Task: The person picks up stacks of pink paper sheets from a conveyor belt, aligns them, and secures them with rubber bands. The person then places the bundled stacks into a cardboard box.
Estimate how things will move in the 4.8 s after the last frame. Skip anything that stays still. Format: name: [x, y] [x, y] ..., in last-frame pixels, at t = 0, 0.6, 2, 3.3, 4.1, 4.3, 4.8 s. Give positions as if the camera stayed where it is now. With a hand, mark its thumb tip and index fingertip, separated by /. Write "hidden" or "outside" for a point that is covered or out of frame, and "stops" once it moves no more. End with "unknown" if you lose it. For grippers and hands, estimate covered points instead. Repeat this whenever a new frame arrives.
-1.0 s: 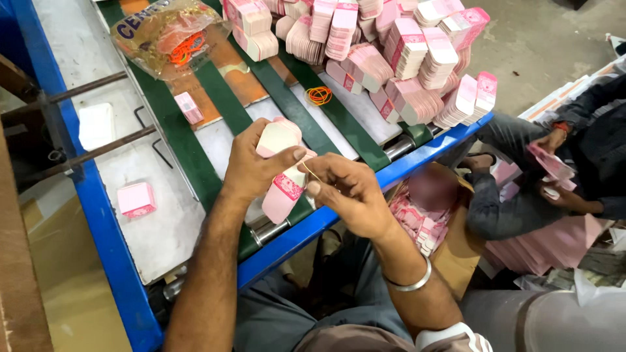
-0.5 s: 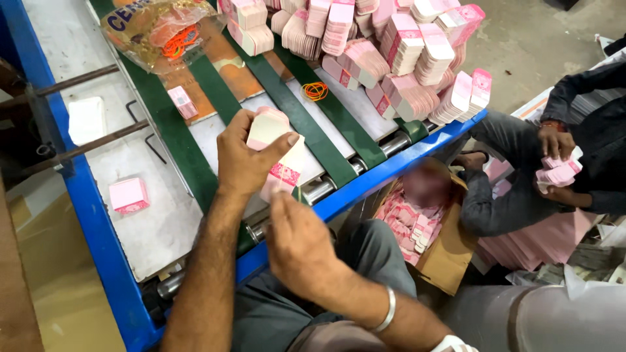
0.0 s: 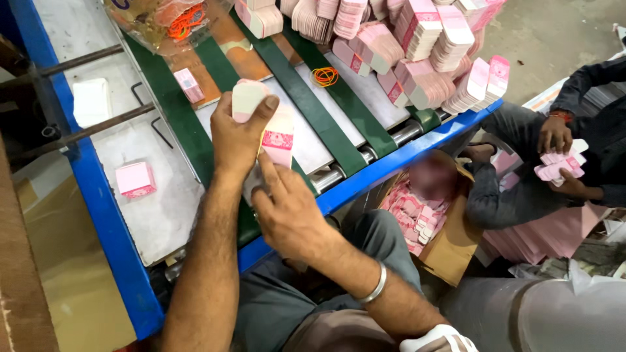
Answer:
stack of pink paper sheets: [264, 125] [254, 115] [242, 106] [244, 104] [263, 118] [257, 135] [277, 129]
thin rubber band: [260, 145] hidden [283, 137] hidden hidden hidden hidden
left hand: [275, 101]/[260, 97] [270, 105]/[245, 84] [238, 92]/[214, 73] [231, 80]/[226, 71] [212, 100]/[198, 66] [258, 163]/[229, 95] [278, 170]/[235, 103]
right hand: [263, 210]/[259, 194] [272, 190]/[269, 178] [303, 147]/[302, 137] [291, 188]/[281, 163] [284, 145]/[279, 80] [281, 163]/[264, 102] [296, 154]/[306, 91]

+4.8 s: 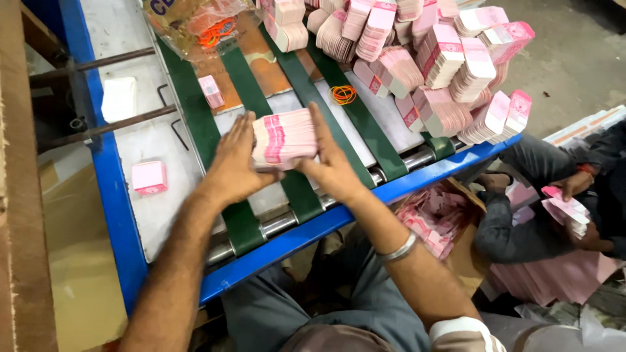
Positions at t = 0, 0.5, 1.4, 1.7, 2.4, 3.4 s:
stack of pink paper sheets: [284, 139] [283, 139] [271, 141] [269, 147] [261, 143] [300, 32]
left hand: [281, 177]/[246, 110] [297, 164]/[252, 114] [285, 171]/[257, 127] [283, 172]/[261, 145] [272, 164]/[258, 144] [315, 189]/[294, 149]
right hand: [298, 164]/[315, 105] [293, 139]/[302, 120] [267, 164]/[268, 121] [262, 167]/[273, 127] [258, 167]/[267, 128] [305, 37]/[327, 5]

